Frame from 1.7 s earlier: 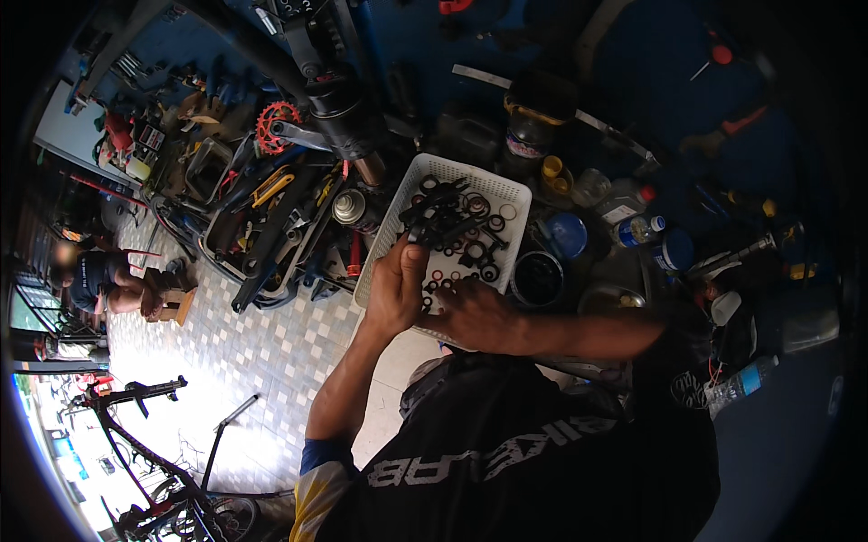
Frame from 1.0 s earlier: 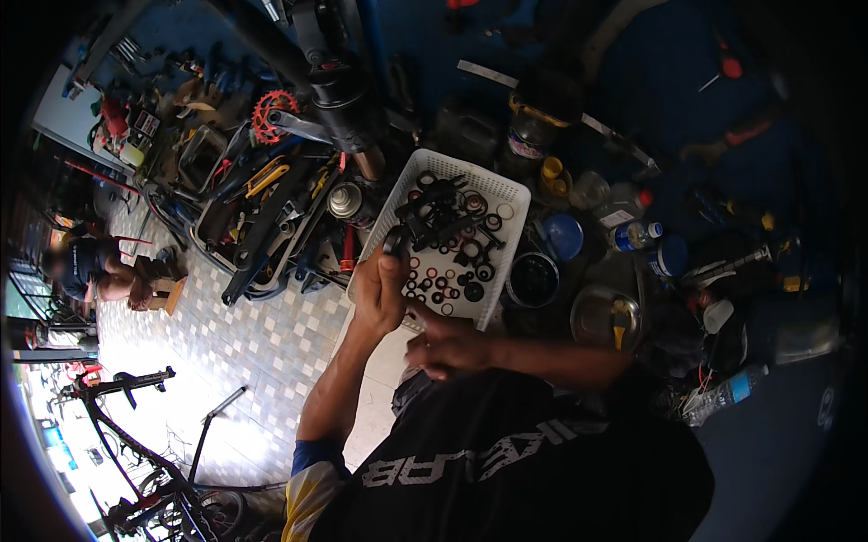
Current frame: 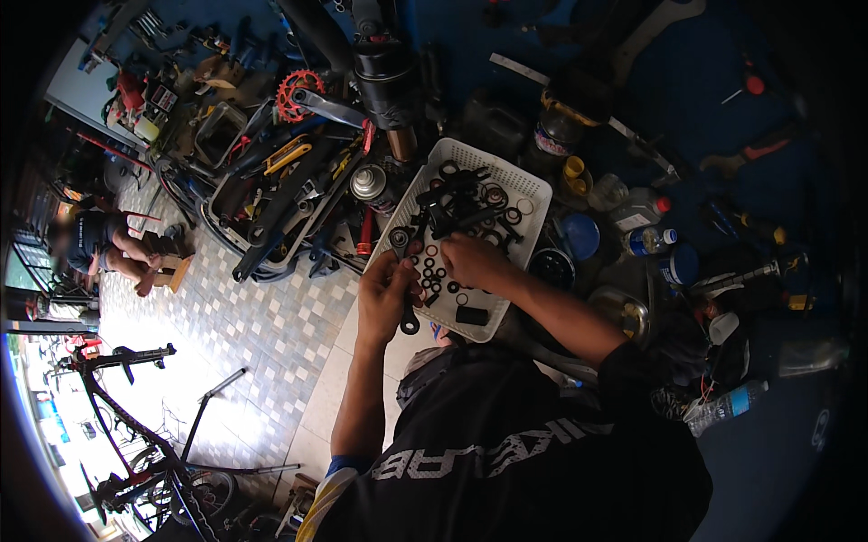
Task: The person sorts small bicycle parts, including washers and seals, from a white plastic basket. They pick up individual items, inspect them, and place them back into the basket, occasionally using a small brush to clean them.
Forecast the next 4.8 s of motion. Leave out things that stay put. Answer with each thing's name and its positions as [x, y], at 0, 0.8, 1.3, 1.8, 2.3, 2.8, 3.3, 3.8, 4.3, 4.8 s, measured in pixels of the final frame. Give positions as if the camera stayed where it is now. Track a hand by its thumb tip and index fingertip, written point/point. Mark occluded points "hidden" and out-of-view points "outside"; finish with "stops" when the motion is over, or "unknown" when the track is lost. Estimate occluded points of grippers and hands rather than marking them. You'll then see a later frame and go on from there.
small red seal ring: hidden hidden [415, 241] [409, 240] [410, 239] [406, 235] [403, 231] [399, 227] [401, 226] [411, 224]
left hand: [408, 260]/[412, 269] [412, 258]/[417, 268] [423, 265]/[425, 267] [417, 263]/[420, 265] [417, 262]/[416, 264] [412, 257]/[410, 254] [417, 260]/[405, 247] [407, 248]/[414, 264] [416, 249]/[419, 244] [417, 245]/[420, 254]
right hand: [451, 260]/[449, 252] [454, 267]/[451, 260] [418, 242]/[424, 233] [412, 246]/[414, 233] [417, 244]/[416, 229] [420, 240]/[406, 226] [419, 242]/[409, 228] [409, 234]/[397, 220] [410, 229]/[397, 221] [412, 226]/[407, 217]

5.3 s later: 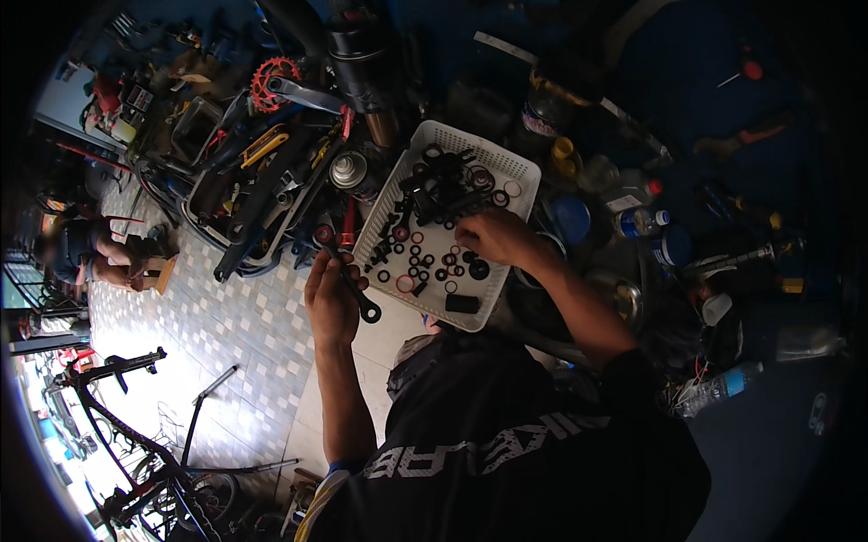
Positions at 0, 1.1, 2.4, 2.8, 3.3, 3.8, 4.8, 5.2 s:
black linkage arm with two eyelets: [347, 274] [372, 255] [373, 246] [373, 243] [367, 236] [366, 229] [350, 238] [350, 241]
small red seal ring: [324, 234] [338, 215] [338, 202] [334, 198] [324, 194] [320, 183] [290, 210] [295, 221]
left hand: [333, 260]/[338, 243] [358, 236]/[356, 218] [357, 223]/[356, 205] [357, 221]/[352, 204] [356, 221]/[345, 189] [355, 211]/[342, 181] [331, 228]/[309, 200] [345, 236]/[303, 204]
right hand: [464, 245]/[460, 237] [449, 264]/[441, 249] [430, 304]/[409, 286] [410, 290]/[418, 277] [405, 285]/[405, 278] [419, 282]/[406, 267] [406, 267]/[399, 261] [410, 255]/[400, 256]

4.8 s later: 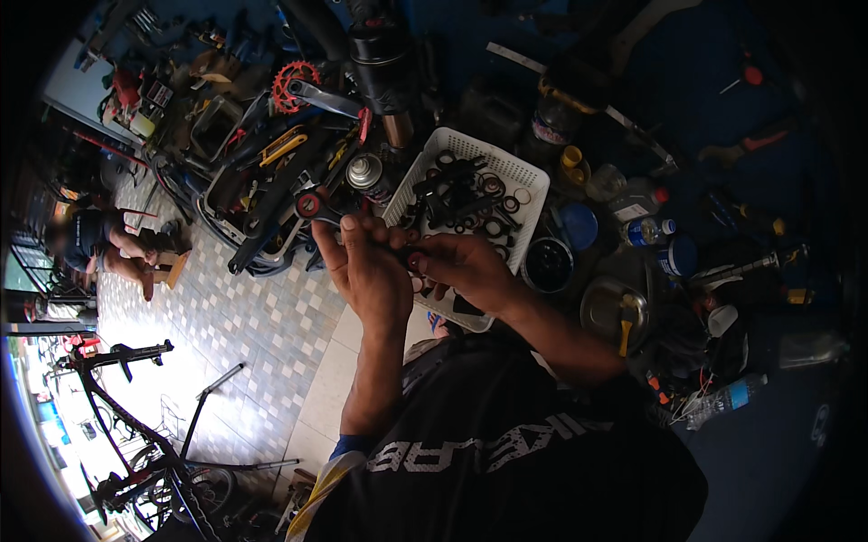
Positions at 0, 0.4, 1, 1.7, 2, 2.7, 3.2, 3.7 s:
black linkage arm with two eyelets: [364, 234] [363, 236] [348, 236] [370, 253] [355, 235] [381, 243] [401, 210] hidden
small red seal ring: [308, 205] [312, 213] [293, 209] [331, 253] [303, 216] [387, 215] [405, 190] hidden
black suspension rocker link: [458, 202] [458, 202] [458, 202] [458, 202] [458, 202] [458, 202] [462, 193] [506, 190]
left hand: [346, 222]/[326, 196] [359, 229]/[320, 199] [334, 210]/[335, 195] [378, 233]/[372, 219] [331, 216]/[337, 200] [397, 244]/[385, 221] [412, 222]/[402, 208] [417, 220]/[420, 206]
right hand: [416, 265]/[409, 259] [420, 253]/[410, 254] [424, 268]/[411, 259] [415, 260]/[417, 248] [439, 253]/[431, 224] [457, 249]/[454, 235] [472, 215]/[466, 197] [502, 226]/[502, 213]

